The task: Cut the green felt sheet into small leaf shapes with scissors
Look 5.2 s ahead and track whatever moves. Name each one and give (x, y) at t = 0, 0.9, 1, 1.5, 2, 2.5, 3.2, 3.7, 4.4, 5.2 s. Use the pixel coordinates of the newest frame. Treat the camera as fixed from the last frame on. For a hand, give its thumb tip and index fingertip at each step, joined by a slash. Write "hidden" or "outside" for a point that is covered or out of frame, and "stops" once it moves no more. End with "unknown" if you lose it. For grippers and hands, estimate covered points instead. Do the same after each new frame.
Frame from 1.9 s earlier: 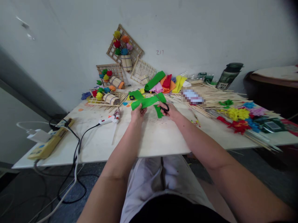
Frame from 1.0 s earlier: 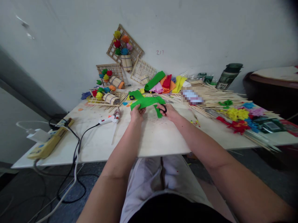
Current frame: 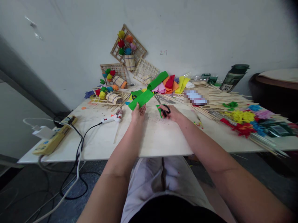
green felt strip: (141, 100) (146, 101) (146, 101) (147, 100) (147, 100) (146, 100) (148, 102) stops
left hand: (138, 103)/(138, 102) (143, 103)/(143, 102) (143, 103)/(143, 101) (144, 103)/(143, 102) (143, 103)/(143, 102) (143, 103)/(143, 102) (145, 104)/(144, 103) (146, 104)/(146, 104) (145, 105)/(145, 103) (143, 104)/(141, 103)

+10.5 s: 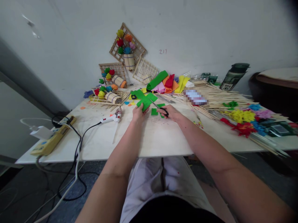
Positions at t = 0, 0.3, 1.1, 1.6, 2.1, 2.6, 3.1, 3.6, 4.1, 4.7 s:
green felt strip: (147, 102) (147, 102) (149, 103) (148, 103) (151, 103) (152, 103) (151, 104) (152, 104) (154, 105) (144, 100)
left hand: (143, 103)/(143, 102) (144, 103)/(143, 102) (146, 103)/(146, 103) (146, 103)/(145, 102) (149, 103)/(148, 103) (150, 104)/(150, 103) (148, 104)/(149, 103) (147, 107)/(145, 107) (150, 107)/(146, 108) (142, 102)/(140, 104)

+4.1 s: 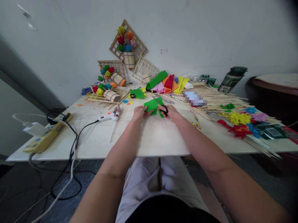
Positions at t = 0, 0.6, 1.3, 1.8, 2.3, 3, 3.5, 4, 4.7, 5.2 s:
green felt strip: (153, 104) (143, 99) (148, 100) (148, 100) (148, 100) (147, 100) (147, 100) (151, 101) stops
left hand: (149, 107)/(145, 107) (141, 101)/(139, 103) (146, 102)/(143, 105) stops
right hand: (156, 105)/(158, 110) (157, 106)/(157, 111) (153, 111)/(158, 115) stops

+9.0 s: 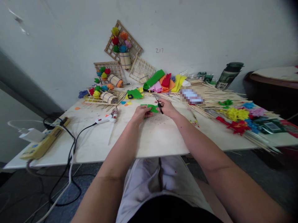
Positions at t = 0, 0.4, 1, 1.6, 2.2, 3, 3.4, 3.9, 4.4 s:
small green felt piece: (153, 108) (149, 105) (142, 101) (145, 102) (147, 102) (146, 102) (147, 102) (150, 102) (153, 101)
left hand: (153, 107)/(150, 109) (151, 105)/(146, 108) (144, 100)/(140, 103) (146, 102)/(142, 106) (147, 104)/(142, 106) (147, 104)/(143, 106) (145, 104)/(144, 105) (149, 105)/(147, 106) (148, 104)/(146, 105)
right hand: (155, 109)/(155, 103) (153, 104)/(157, 103) (157, 111)/(163, 113) (152, 111)/(158, 114) (151, 111)/(156, 113) (152, 111)/(157, 113) (151, 111)/(157, 112) (152, 108)/(155, 111) (154, 105)/(156, 109)

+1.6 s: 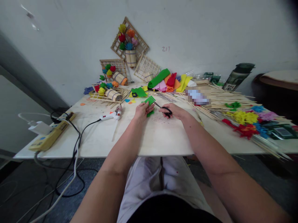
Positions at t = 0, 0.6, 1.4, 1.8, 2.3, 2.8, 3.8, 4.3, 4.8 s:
small green felt piece: (149, 100) (151, 101) (151, 101) (151, 101) (154, 101) (157, 100) stops
left hand: (150, 101)/(146, 104) (151, 102)/(147, 105) (151, 102)/(147, 105) (150, 103)/(148, 104) (153, 103)/(151, 104) (152, 102)/(151, 103) (152, 108)/(146, 109) (148, 105)/(146, 106) (145, 100)/(141, 103)
right hand: (156, 110)/(162, 113) (155, 110)/(160, 112) (156, 110)/(161, 112) (156, 110)/(161, 111) (156, 107)/(159, 110) (158, 104)/(161, 108) unknown

